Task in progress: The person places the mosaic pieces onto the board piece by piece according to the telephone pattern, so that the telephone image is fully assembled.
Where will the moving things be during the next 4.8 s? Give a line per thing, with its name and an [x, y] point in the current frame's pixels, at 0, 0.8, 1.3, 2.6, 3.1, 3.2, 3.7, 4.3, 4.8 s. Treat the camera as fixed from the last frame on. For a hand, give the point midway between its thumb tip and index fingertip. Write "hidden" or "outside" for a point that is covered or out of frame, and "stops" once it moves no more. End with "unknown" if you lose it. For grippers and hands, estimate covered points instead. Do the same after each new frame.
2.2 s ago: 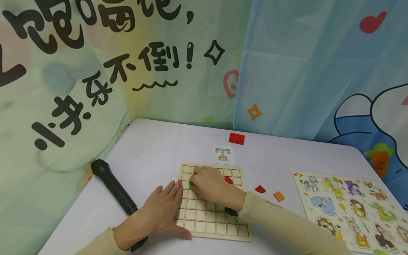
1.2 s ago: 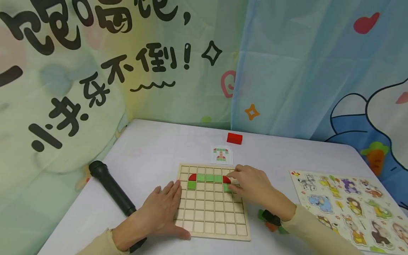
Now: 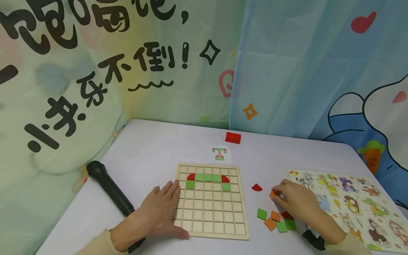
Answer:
orange square tile: [274, 193] [226, 186] [208, 185] stops
right hand: [274, 194] [230, 188] [213, 187] [222, 185] [260, 191] [266, 196] [276, 215] [274, 215] [272, 213]

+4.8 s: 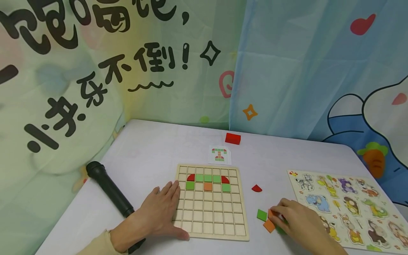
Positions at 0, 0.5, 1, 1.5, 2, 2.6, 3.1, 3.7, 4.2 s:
orange square tile: [271, 215] [243, 200] [208, 194] stops
right hand: [271, 214] [246, 200] [215, 195] [213, 195] [213, 195] [239, 191] [270, 211] [268, 227] [263, 230]

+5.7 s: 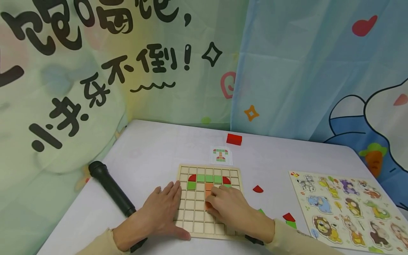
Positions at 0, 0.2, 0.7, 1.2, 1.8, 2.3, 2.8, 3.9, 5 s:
red quarter-circle tile: [258, 189] [258, 189] [258, 189] [258, 189] [257, 188] [254, 189] [230, 205] [222, 206] [218, 206]
right hand: [214, 205] [214, 204] [222, 202] [257, 188] [258, 189] [255, 190] [232, 206] [228, 207] [222, 206]

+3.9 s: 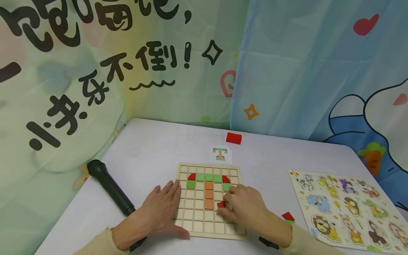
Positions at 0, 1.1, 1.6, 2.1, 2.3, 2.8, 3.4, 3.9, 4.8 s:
red quarter-circle tile: [288, 216] [288, 216] [288, 216] [288, 216] [288, 216] [284, 213] [268, 207] [219, 202] [201, 205]
right hand: [227, 206] [222, 205] [245, 202] [282, 215] [287, 216] [282, 213] [267, 209] [223, 203] [206, 206]

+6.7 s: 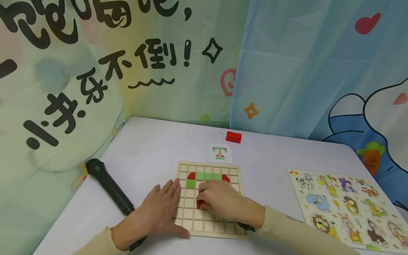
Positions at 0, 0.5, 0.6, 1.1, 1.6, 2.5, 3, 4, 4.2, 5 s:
green square tile: [280, 229] [280, 229] [280, 229] [280, 229] [280, 229] [280, 227] [272, 225] [206, 211] [200, 212] [198, 213]
right hand: [204, 203] [205, 204] [205, 204] [217, 202] [263, 207] [280, 227] [274, 226] [212, 211] [206, 212] [205, 214]

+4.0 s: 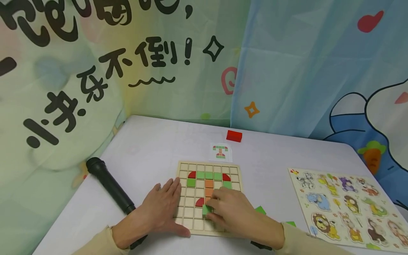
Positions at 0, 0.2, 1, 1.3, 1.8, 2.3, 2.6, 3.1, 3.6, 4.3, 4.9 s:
green square tile: [207, 210] [201, 211] stops
green square tile: [260, 210] [260, 210] [260, 210] [260, 210] [260, 210] [260, 210] [264, 210] [260, 208] [223, 209] [207, 213] [210, 213]
right hand: [213, 210] [207, 211] [206, 213] [207, 213] [230, 201] [260, 209] [263, 209] [260, 207] [225, 208] [212, 213] [224, 209]

